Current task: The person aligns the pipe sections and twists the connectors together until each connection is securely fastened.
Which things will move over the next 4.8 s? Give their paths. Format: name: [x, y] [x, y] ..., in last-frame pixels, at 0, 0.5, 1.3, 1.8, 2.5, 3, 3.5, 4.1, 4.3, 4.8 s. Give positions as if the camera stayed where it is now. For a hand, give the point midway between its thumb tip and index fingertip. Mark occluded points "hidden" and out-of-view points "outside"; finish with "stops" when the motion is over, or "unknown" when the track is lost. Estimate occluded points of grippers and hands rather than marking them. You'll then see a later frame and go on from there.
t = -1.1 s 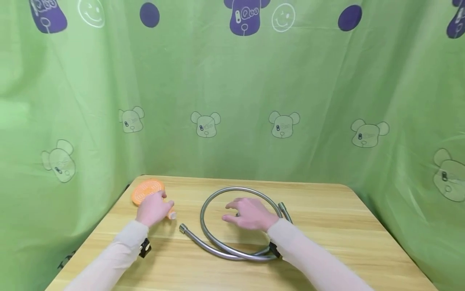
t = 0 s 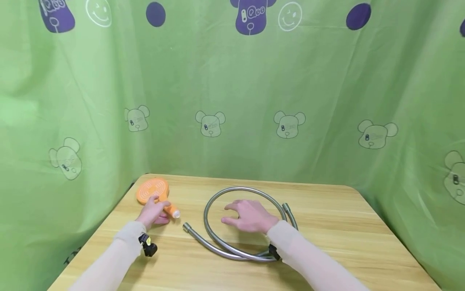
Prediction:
orange shower head: [156, 194] [156, 194] [156, 193] [156, 194] [155, 193] [155, 193] [155, 194] [150, 188] [150, 187] [150, 184]
right hand: [234, 213] [226, 216] [216, 218] [206, 221] [199, 227] [200, 230] [201, 230] [201, 233] [203, 236] [206, 241]

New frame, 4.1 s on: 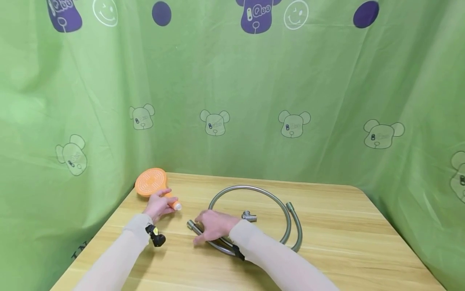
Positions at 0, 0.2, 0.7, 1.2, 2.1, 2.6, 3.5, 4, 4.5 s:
orange shower head: [155, 186] [156, 184] [156, 181] [158, 180] [160, 179] [158, 178] [155, 176] [157, 173] [157, 173]
left hand: [186, 194] [187, 192] [187, 191] [189, 190] [191, 192] [190, 191] [190, 190] [192, 188] [193, 186]
right hand: [206, 231] [207, 234] [210, 238] [210, 235] [210, 227] [211, 221] [206, 209] stops

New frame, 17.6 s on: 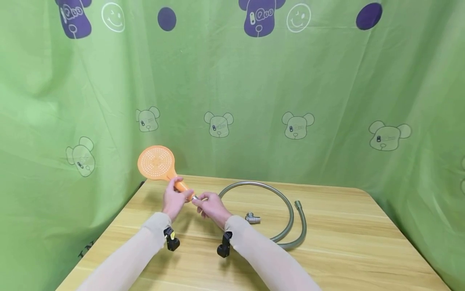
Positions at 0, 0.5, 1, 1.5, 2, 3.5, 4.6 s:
orange shower head: [161, 168] [160, 173] [163, 176] [164, 180] [165, 188] [167, 194] [166, 194]
left hand: [200, 184] [199, 186] [200, 189] [199, 192] [199, 197] [200, 201] [200, 197]
right hand: [206, 201] [205, 203] [209, 205] [217, 203] [224, 202] [247, 200] [260, 199]

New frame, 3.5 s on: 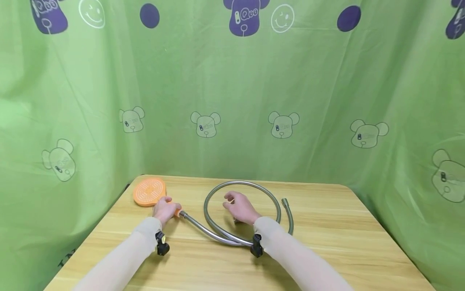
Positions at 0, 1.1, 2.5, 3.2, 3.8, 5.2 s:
left hand: [188, 202] [188, 198] [237, 199] [247, 204] [251, 211] [254, 210]
right hand: [235, 200] [248, 198] [277, 198] [291, 199] [295, 201] [298, 211]

